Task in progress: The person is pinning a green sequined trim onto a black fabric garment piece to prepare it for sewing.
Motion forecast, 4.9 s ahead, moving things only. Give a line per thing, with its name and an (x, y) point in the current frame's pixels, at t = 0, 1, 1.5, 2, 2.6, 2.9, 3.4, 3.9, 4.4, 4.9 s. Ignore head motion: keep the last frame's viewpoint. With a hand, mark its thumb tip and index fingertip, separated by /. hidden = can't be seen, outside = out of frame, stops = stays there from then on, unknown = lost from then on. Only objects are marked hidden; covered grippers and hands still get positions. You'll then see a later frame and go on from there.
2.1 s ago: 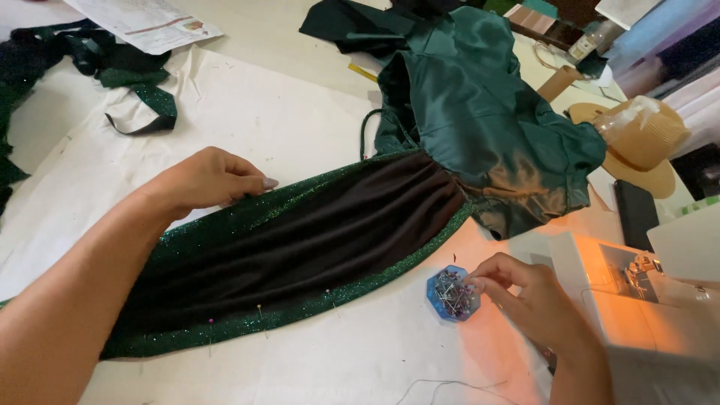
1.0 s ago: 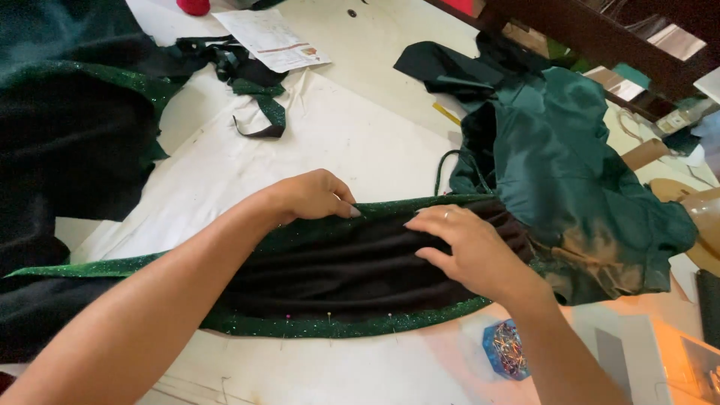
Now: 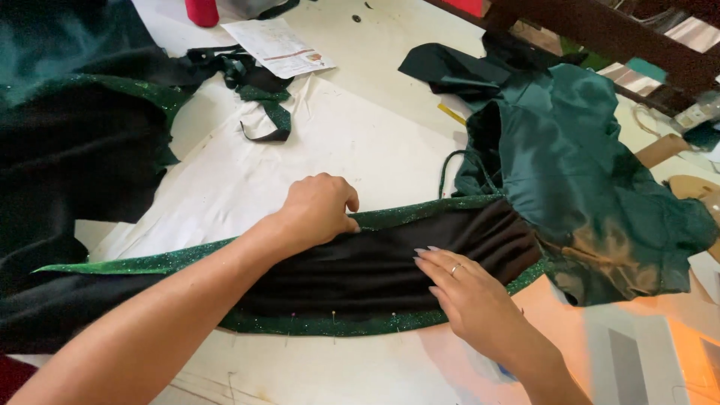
sewing pin: hidden hidden hidden hidden hidden hidden (364, 190) (340, 202) (335, 204) (339, 197)
left hand: (355, 228)/(351, 212) (328, 205)/(343, 211) (323, 206)/(340, 207) (324, 209)/(339, 210) (340, 216)/(342, 206) (334, 218)/(336, 205) stops
right hand: (432, 292)/(415, 262) (433, 289)/(417, 261) (453, 210)/(444, 193) (355, 213)/(352, 212) (363, 187)/(354, 183) (446, 140)/(433, 123) (372, 186)/(366, 175) (344, 196)/(348, 187) (338, 203)/(339, 201) (342, 189)/(340, 189)

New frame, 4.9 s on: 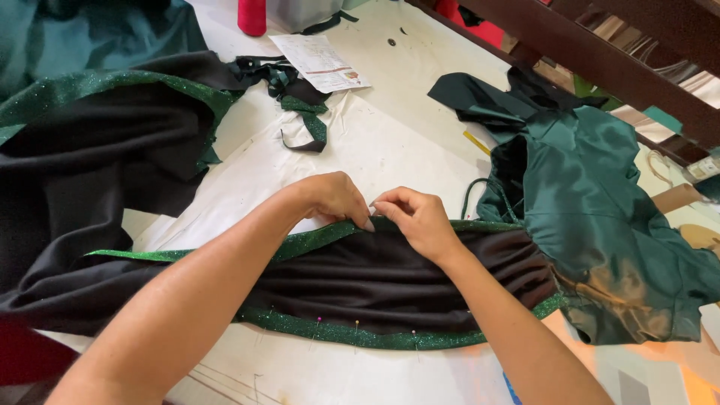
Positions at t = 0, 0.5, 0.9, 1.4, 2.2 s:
left hand: (367, 228)/(365, 218) (368, 231)/(368, 217) (368, 228)/(367, 217) (340, 222)/(339, 212) (209, 253)/(221, 237)
right hand: (376, 203)/(374, 203) (370, 204)/(367, 206) (372, 208)/(369, 207) (372, 238)/(372, 229) (333, 249)/(323, 229)

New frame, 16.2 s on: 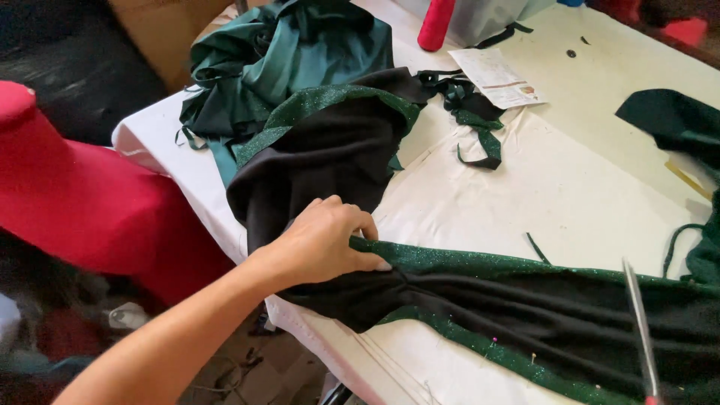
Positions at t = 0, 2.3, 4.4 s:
black fabric panel with green sparkly edges: (518, 309) (534, 372) (535, 357)
metal scissors with red handles: (645, 343) (489, 391) hidden
left hand: (379, 264)/(368, 244) (380, 356)/(381, 354) (380, 284)/(387, 280)
right hand: (708, 366)/(712, 378) (465, 335)/(467, 337) unknown

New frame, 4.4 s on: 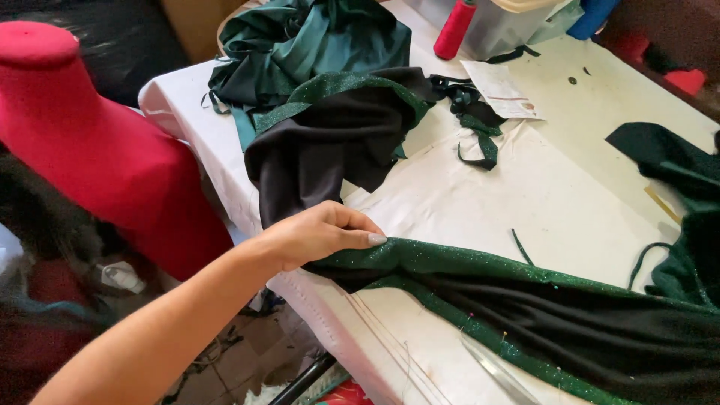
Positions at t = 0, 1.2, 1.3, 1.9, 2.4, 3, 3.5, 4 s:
black fabric panel with green sparkly edges: (506, 309) (507, 301) (512, 300) (512, 301) (507, 298) (524, 303) (521, 303) (536, 309)
left hand: (379, 237)/(385, 237) (384, 238)/(389, 241) (385, 238)/(389, 240) (390, 232)/(388, 235) (389, 221)/(380, 231) (389, 254)/(383, 236) (390, 249)/(395, 229) (391, 258)/(397, 230)

